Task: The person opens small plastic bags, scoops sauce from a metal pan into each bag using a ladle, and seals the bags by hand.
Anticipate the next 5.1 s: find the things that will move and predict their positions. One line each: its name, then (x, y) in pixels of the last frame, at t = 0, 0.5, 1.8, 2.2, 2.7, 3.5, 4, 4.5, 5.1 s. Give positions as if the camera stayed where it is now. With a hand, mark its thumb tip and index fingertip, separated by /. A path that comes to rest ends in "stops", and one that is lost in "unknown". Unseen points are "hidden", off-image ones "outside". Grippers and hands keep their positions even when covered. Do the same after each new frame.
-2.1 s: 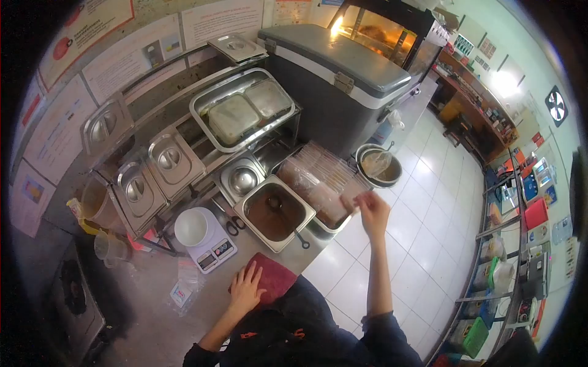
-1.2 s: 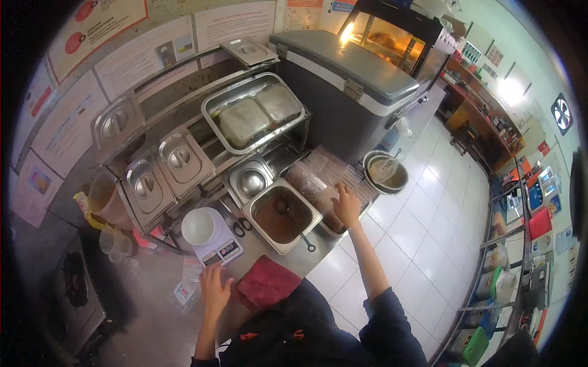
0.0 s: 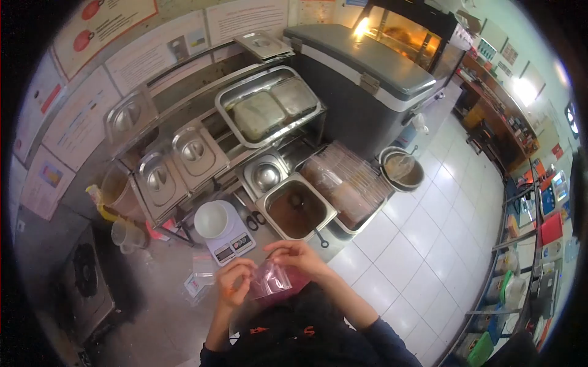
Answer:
black ladle: (309, 221) (309, 221) (309, 221) (309, 221) (309, 221) (303, 214) (315, 216) (314, 220) (345, 168)
small clear zip bag: (270, 278) (271, 256) (281, 257) (274, 263) (288, 249) (273, 251) (263, 239) (258, 225) (288, 201)
left hand: (248, 278)/(246, 277) (253, 263)/(251, 257) (277, 264)/(272, 264) (266, 262)/(262, 265) (271, 251)/(271, 248) (279, 247)/(284, 233) (272, 244)/(266, 222) (263, 228)/(258, 205) (291, 204)/(289, 182)
right hand: (275, 260)/(265, 247) (290, 256)/(285, 253) (296, 254)/(301, 257) (286, 271)/(281, 268) (303, 236)/(305, 236) (298, 233)/(304, 228) (334, 214)/(328, 210) (342, 215)/(334, 209) (386, 182)/(375, 175)

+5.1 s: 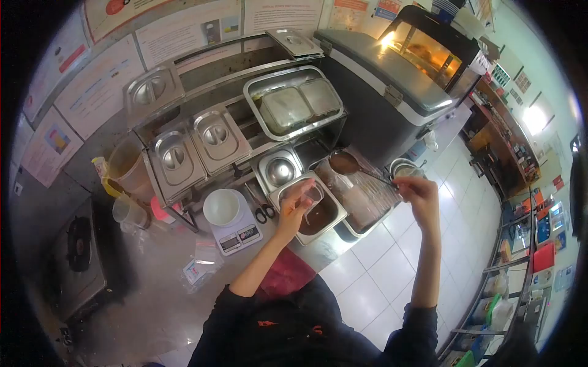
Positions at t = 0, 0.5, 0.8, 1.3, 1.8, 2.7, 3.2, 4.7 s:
black ladle: (364, 172) (355, 166) (355, 166) (355, 165) (336, 179) (325, 211) stops
small clear zip bag: (310, 195) (316, 189) (318, 187) (319, 186) (307, 200) (306, 215) (318, 232) (338, 257)
left hand: (313, 199)/(312, 177) (317, 191)/(317, 167) (318, 190)/(318, 164) (321, 188)/(317, 165) (297, 193)/(305, 174) (304, 213)/(301, 189) (299, 219)/(308, 204) (309, 260)/(308, 242)
right hand: (404, 188)/(395, 180) (399, 185)/(389, 174) (399, 186)/(389, 176) (402, 186)/(394, 177) (376, 196)/(369, 189) (307, 219)/(315, 208) (330, 232)/(330, 223) (343, 242)/(341, 240)

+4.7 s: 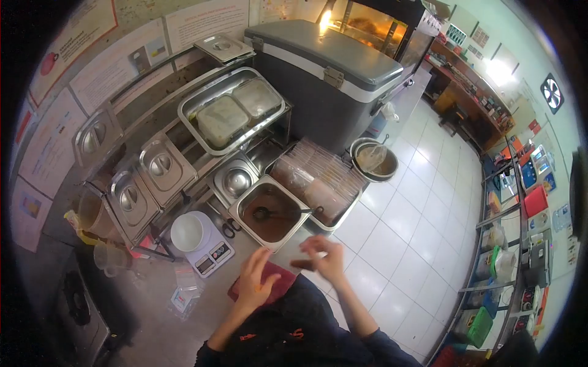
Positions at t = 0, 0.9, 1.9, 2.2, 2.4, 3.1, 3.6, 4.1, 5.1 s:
labeled packet of plastic bags: (182, 300) (182, 300) (182, 300) (182, 300) (179, 303) (190, 293) (185, 301) (196, 296) (209, 300)
small clear zip bag: (187, 277) (183, 281) (175, 282) (189, 304) (189, 304) (189, 304) (189, 304) hidden hidden
dark red cloth: (266, 283) (266, 283) (244, 291) (242, 291) (238, 291) (226, 298) stops
left hand: (277, 271)/(270, 253) (183, 295)/(178, 289) (176, 285)/(174, 283) (186, 282)/(176, 274) (190, 275)/(181, 267) (196, 287)/(189, 271) (180, 299)/(178, 289) (195, 291)/(194, 280) (203, 283)/(202, 278)
right hand: (307, 244)/(305, 243) (358, 177)/(361, 170) (240, 272)/(232, 264) (238, 282)/(231, 275) (235, 284)/(228, 276) (211, 276)/(209, 273) (246, 270)/(243, 260) (216, 272)/(212, 265) (222, 277)/(214, 268)

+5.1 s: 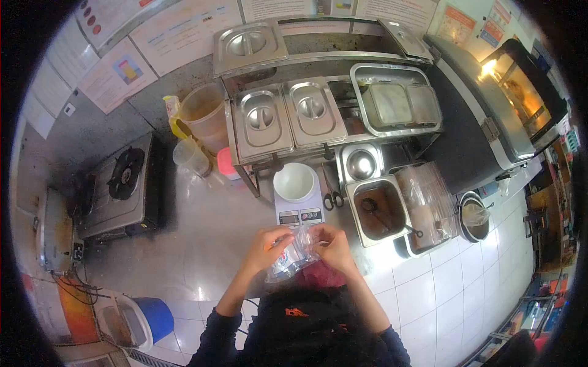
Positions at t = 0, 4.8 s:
labeled packet of plastic bags: (290, 258) (309, 249)
left hand: (291, 238)/(290, 233) (287, 222)/(288, 216)
right hand: (310, 242)/(308, 231) (322, 264)/(320, 268)

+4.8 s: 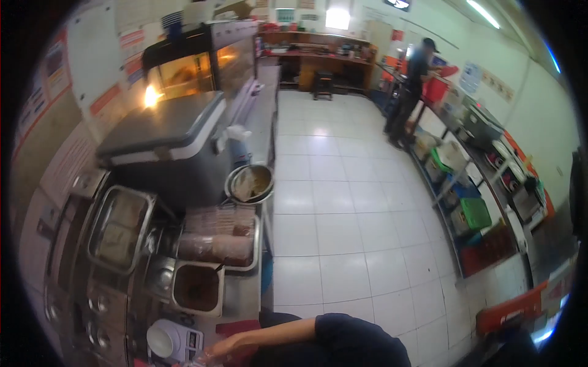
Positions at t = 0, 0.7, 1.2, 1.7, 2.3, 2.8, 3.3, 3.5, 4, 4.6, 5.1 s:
labeled packet of plastic bags: (198, 361) (198, 360) outside outside stops
small clear zip bag: hidden (202, 340) (211, 317) (203, 344) (212, 340) (209, 327) (217, 328) (228, 336) (220, 337) (208, 322) (203, 337)
left hand: (177, 365)/(174, 362) (172, 366)/(170, 361) outside (192, 360)/(190, 352) (199, 337)/(199, 335) (210, 333)/(199, 327) (222, 334)/(226, 336) (227, 337)/(227, 336) (222, 343)/(218, 346) (203, 330)/(200, 328) (183, 336)/(184, 328)
right hand: (209, 359)/(212, 361) (206, 339)/(206, 340) (210, 308)/(213, 312) (213, 327)/(201, 336) (212, 332)/(200, 324) (223, 324)/(221, 321) (227, 335)/(225, 331) (230, 335)/(226, 333) (228, 335)/(218, 333) (208, 309)/(206, 307) (215, 318)/(210, 317)

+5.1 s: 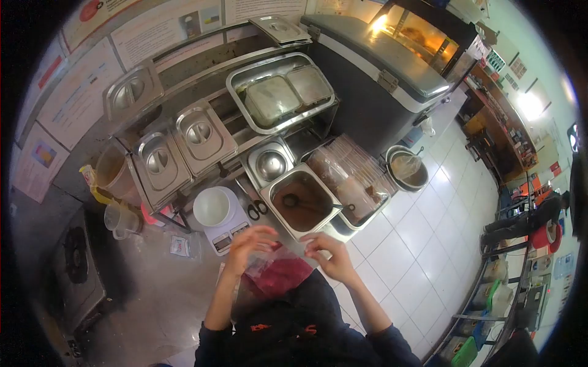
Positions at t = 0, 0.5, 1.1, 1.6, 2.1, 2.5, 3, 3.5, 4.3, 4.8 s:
black ladle: (318, 205) (318, 203) (318, 213) (344, 182) (362, 153) (350, 155) (351, 158) (350, 163) (321, 211) (315, 211)
small clear zip bag: (280, 254) (267, 248) (257, 229) (282, 202) (304, 191) (309, 184) (311, 183) (311, 183) (286, 206) (301, 234)
left hand: (262, 236)/(269, 230) (277, 245)/(278, 225) (266, 226)/(256, 205) (286, 201)/(280, 180) (308, 189)/(305, 168) (311, 185)/(307, 161) (310, 181)/(307, 161) (312, 180)/(307, 157) (294, 207)/(282, 186) (299, 220)/(302, 218)
right hand: (311, 249)/(309, 244) (339, 201)/(348, 190) (343, 210)/(339, 207) (381, 191)/(377, 186) (411, 171)/(407, 166) (403, 174)/(401, 168) (406, 178)/(404, 172) (409, 188)/(405, 182) (337, 218)/(335, 206) (309, 232)/(309, 222)

